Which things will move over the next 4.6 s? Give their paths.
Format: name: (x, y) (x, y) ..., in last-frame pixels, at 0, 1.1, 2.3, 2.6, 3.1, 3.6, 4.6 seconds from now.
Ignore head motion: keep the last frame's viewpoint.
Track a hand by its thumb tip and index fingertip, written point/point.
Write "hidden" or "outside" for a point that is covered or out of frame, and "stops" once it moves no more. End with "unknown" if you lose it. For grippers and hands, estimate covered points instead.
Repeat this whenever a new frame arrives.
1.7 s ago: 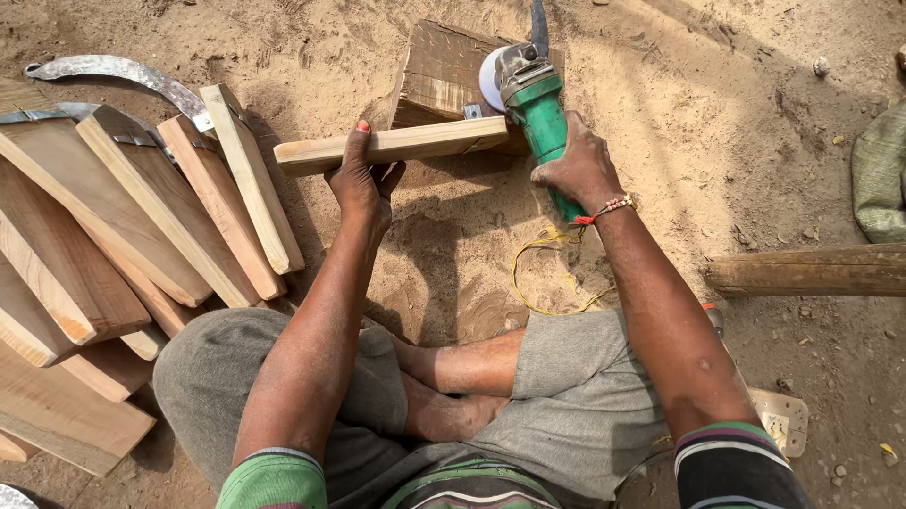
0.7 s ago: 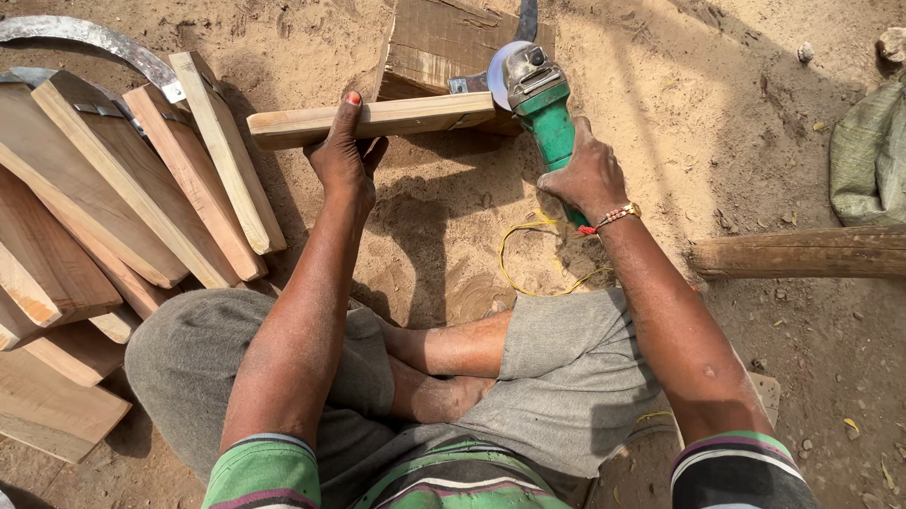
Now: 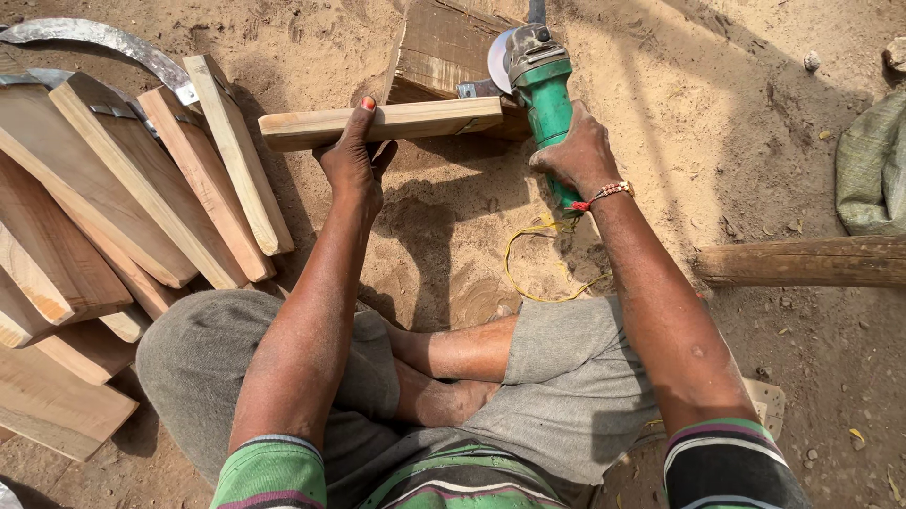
green angle grinder: (546, 105) (548, 101) (565, 98) (569, 88) (543, 95) (564, 95) (523, 127)
wooden board with curved blade: (386, 122) (382, 120) (375, 111) (376, 110) (375, 109) (379, 107) (308, 118)
left hand: (366, 104)/(358, 116) (388, 112)/(374, 118) (380, 103)/(333, 110) (381, 102)/(334, 109) (379, 86)/(345, 104) (394, 71)/(390, 94) (356, 93)/(353, 100)
right hand: (535, 165)/(566, 116) (549, 160)/(577, 108) (554, 162)/(587, 117) (553, 155)/(585, 113) (541, 152)/(570, 110) (548, 154)/(576, 117) (527, 184)/(551, 146)

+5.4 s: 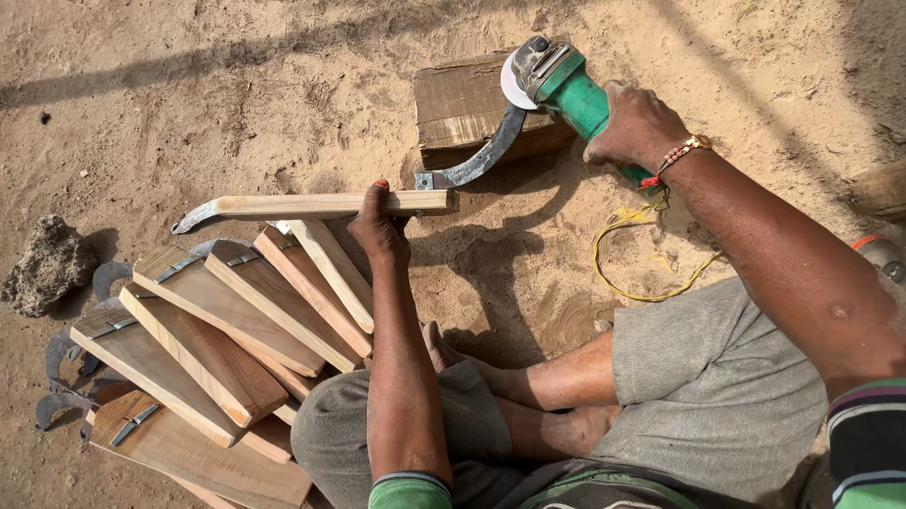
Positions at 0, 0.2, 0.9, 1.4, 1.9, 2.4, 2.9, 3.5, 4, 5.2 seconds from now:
green angle grinder: (575, 99) (564, 77) (557, 98) (571, 73) (592, 90) (603, 96) (592, 127) (579, 146) (583, 136) (559, 156)
wooden board with curved blade: (344, 205) (343, 205) (347, 209) (342, 206) (338, 203) (347, 205) (359, 204) (376, 199) (364, 192) (313, 188)
left hand: (376, 182)/(384, 181) (375, 181)/(383, 182) (377, 184)/(385, 183) (378, 184)/(385, 181) (382, 178)/(388, 185) (385, 176)/(393, 178) (387, 175)/(394, 176) (396, 171)/(382, 189) (419, 158)/(346, 199) (399, 161)/(320, 195)
right hand: (599, 162)/(614, 107) (580, 142)/(597, 87) (584, 158)/(597, 110) (585, 136)/(601, 77) (611, 140)/(621, 82) (616, 156)/(631, 105) (608, 186)/(619, 131) (596, 204)/(609, 149) (594, 186)/(608, 135) (567, 211)/(580, 164)

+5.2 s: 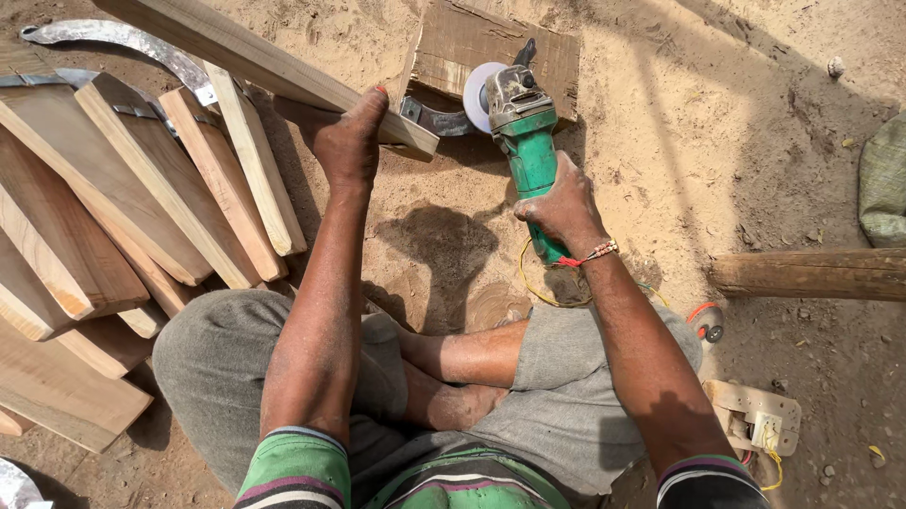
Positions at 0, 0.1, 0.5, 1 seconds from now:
green angle grinder: (529, 153) (542, 142) (559, 110) (518, 156)
left hand: (384, 85)/(269, 81) (374, 85)/(279, 80) (365, 92)/(288, 80) (350, 88)/(348, 86)
right hand: (519, 206)/(543, 168) (531, 195)/(558, 157) (545, 165)/(575, 124) (509, 212)/(537, 174)

